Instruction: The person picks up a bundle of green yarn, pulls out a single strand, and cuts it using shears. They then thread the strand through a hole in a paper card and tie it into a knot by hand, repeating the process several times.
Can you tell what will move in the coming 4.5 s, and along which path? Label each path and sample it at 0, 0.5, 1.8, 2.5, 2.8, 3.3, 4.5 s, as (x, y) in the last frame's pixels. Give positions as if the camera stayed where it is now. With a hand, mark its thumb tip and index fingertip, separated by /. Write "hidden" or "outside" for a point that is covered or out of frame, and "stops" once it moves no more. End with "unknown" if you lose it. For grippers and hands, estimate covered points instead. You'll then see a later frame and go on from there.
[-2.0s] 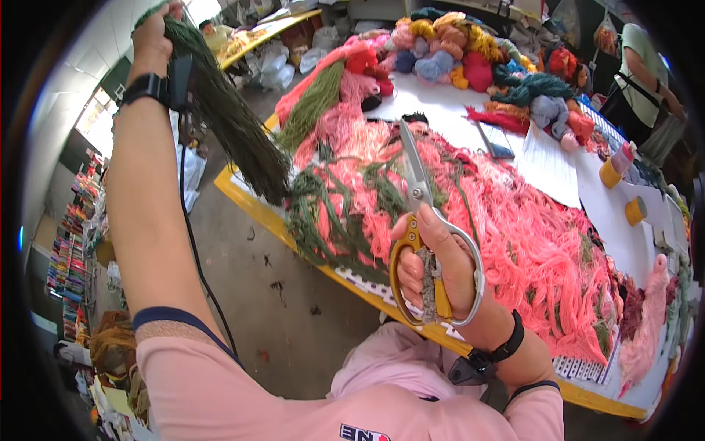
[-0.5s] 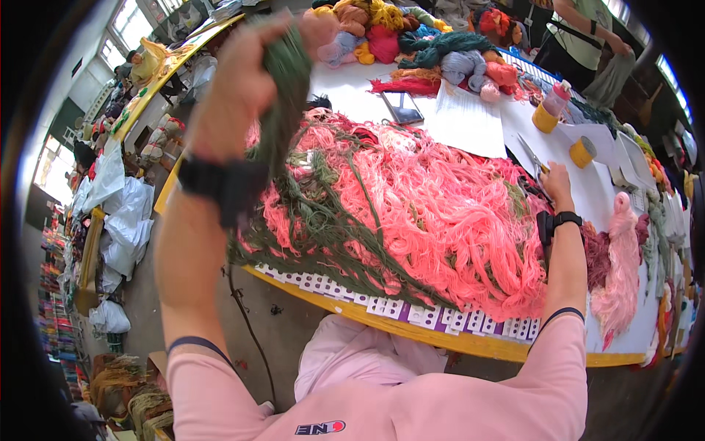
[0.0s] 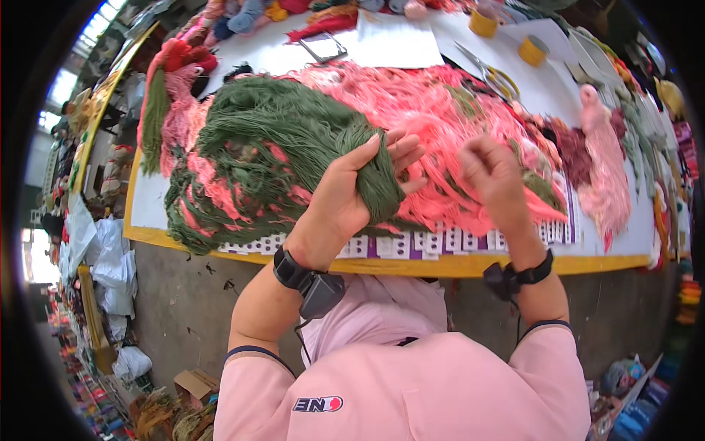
dark green yarn bundle: (286, 143) (299, 163) (320, 173) (299, 167) stops
left hand: (380, 138)/(407, 132) (382, 192)/(407, 197) (369, 214)/(375, 208) (377, 228)/(383, 209) (381, 231)/(387, 208) (381, 231)/(384, 207) (373, 215)/(386, 199)
right hand: (462, 153)/(462, 156) (416, 190)/(414, 194) (382, 221)/(380, 226) (403, 225)/(397, 232) (409, 223)/(402, 227) (388, 238)/(388, 237) (392, 230)/(389, 232)

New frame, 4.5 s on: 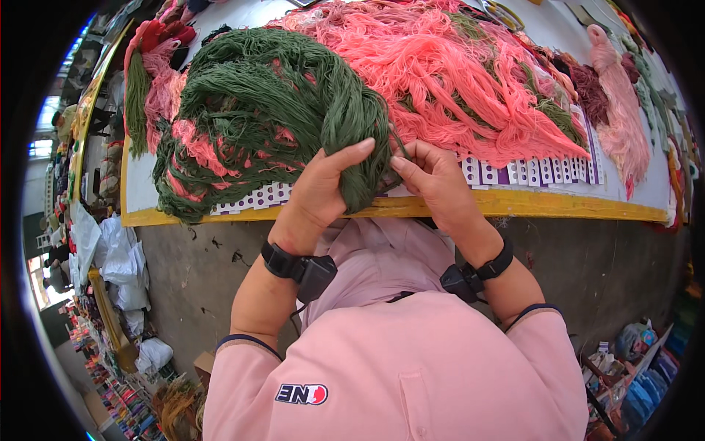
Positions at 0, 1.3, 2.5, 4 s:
dark green yarn bundle: (275, 105) (260, 106) (313, 108) (314, 111)
left hand: (369, 145)/(383, 127) (223, 98)/(251, 66) (448, 162)/(448, 166) (450, 160)/(446, 161)
right hand: (395, 162)/(391, 165) (439, 160)/(430, 170) (476, 170)/(472, 167) (477, 154)/(477, 155)

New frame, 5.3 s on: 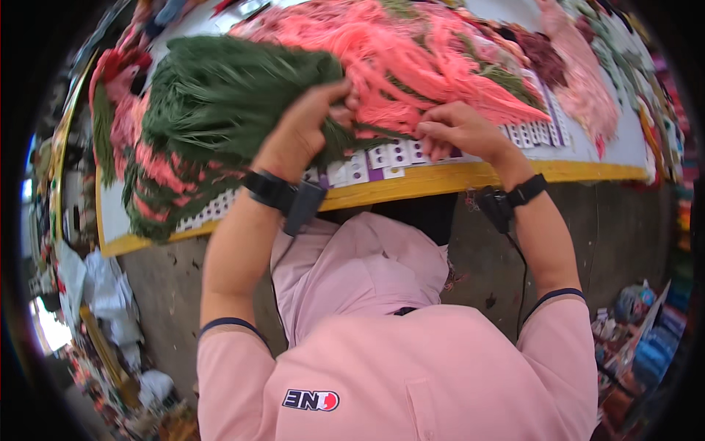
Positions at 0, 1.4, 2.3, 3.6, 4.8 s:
dark green yarn bundle: (237, 105) hidden hidden (233, 90) (252, 89)
white string: hidden (477, 202) (518, 227) (459, 81) (591, 175)
left hand: (342, 77)/(347, 84) (331, 77)/(336, 88) (341, 72)/(345, 83) (454, 106)/(459, 106) outside/(261, 2)
right hand: (429, 128)/(429, 141) (470, 210)/(473, 212) (499, 225)/(497, 228) (479, 95)/(477, 101) (595, 198)/(592, 199)

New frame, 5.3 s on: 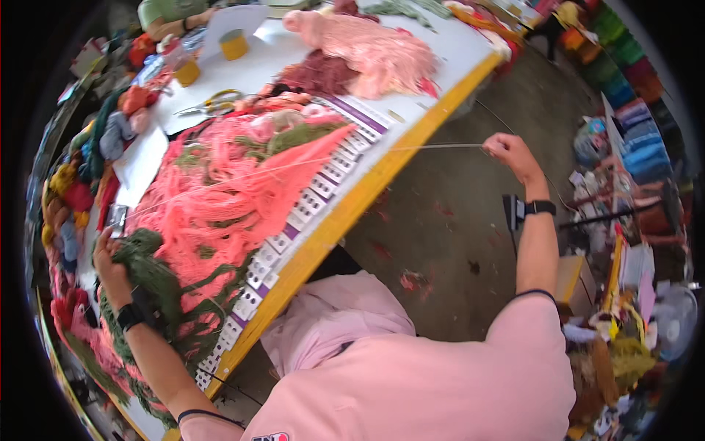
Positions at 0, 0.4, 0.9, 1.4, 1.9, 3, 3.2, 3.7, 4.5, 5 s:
dark green yarn bundle: (149, 287) (163, 281) (163, 285) (162, 287) (152, 289) (160, 281) (158, 278) (144, 254) (155, 281) (136, 277)
yellow-handled shears: (211, 106) (211, 106) (215, 103) (227, 104) (383, 22) (437, 136) (443, 135) (306, 180) (272, 162) (262, 78)
white string: (391, 150) (280, 169) (202, 210) (174, 262) (178, 280) (434, 121) (437, 121) (245, 131) (254, 178) (207, 236)
left hand: (107, 233)/(109, 227) (124, 235)/(128, 233) (129, 245)/(133, 243) (129, 244)/(133, 243) (122, 245)/(123, 248) (121, 247)/(123, 250) (123, 244)/(125, 249) (221, 180)/(228, 159) (256, 226)/(256, 231) (217, 250)/(220, 248)
right hand: (492, 149)/(491, 154) (440, 92)/(444, 93) (239, 101)/(238, 93) (241, 106)/(239, 99) (403, 45)/(399, 48) (429, 141)/(439, 163) (435, 138)/(443, 159) (314, 217)/(325, 210) (306, 149)/(279, 189) (277, 85)/(275, 71)

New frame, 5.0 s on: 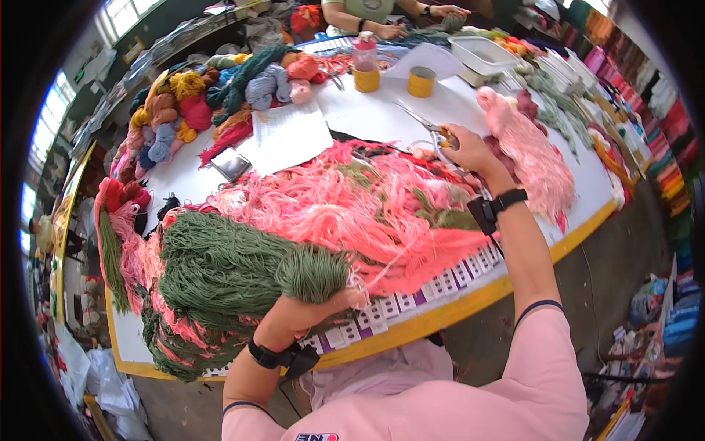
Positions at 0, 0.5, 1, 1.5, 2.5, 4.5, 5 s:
dark green yarn bundle: (237, 270) (227, 242) (236, 265) (271, 314) (261, 324) (217, 269) (224, 267)
yellow-handled shears: (435, 131) (394, 117) (401, 119) stops
white string: (359, 281) (329, 245) (348, 261) (408, 299) (456, 316) (111, 148) (187, 200)
left hand: (359, 297)/(358, 294) (318, 244)/(322, 244) (343, 253)/(343, 264) (409, 305)/(402, 298) (390, 289)/(405, 280) (307, 218)/(321, 227) (310, 222)/(320, 233)
right hand: (443, 145)/(445, 128) (405, 129)/(398, 113) (356, 235)/(352, 226) (425, 303)/(427, 295) (505, 320)/(501, 324) unknown

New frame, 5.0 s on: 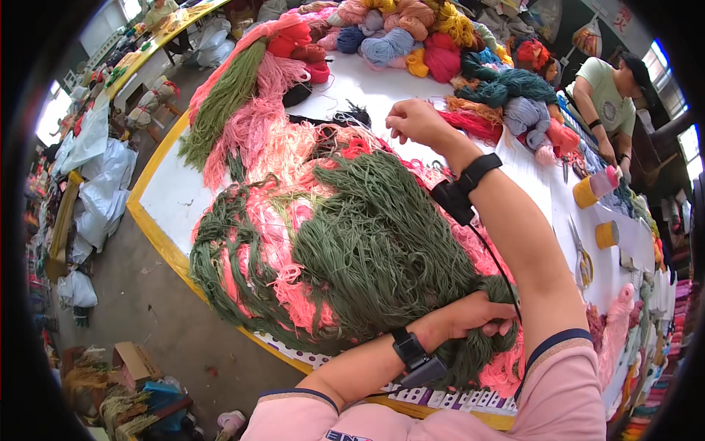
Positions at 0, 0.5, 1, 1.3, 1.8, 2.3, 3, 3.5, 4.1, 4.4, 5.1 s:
dark green yarn bundle: (380, 248) (382, 248) (382, 248) (382, 250) (435, 300) (572, 356) (516, 373) (513, 365) (507, 357) (506, 359) (506, 363)
white string: (388, 135) (365, 96) (328, 76) hidden hidden hidden hidden hidden hidden hidden hidden
left hand: (517, 309)/(514, 323) (513, 312)/(510, 325) (517, 311)/(514, 322) (518, 313)/(517, 326) (528, 285)/(525, 298) (595, 354)/(595, 353) (524, 398)/(527, 384) (518, 399)/(523, 381) (509, 400)/(519, 379) (508, 403)/(520, 381) (506, 407)/(520, 387)
right hand: (387, 121)/(388, 128) (366, 85)/(368, 90) (341, 71)/(342, 69) (493, 118)/(495, 123) (539, 385)/(537, 383) (568, 392)/(569, 386) (522, 400)/(517, 399) (512, 406)/(509, 403) (515, 404)/(508, 406) stops

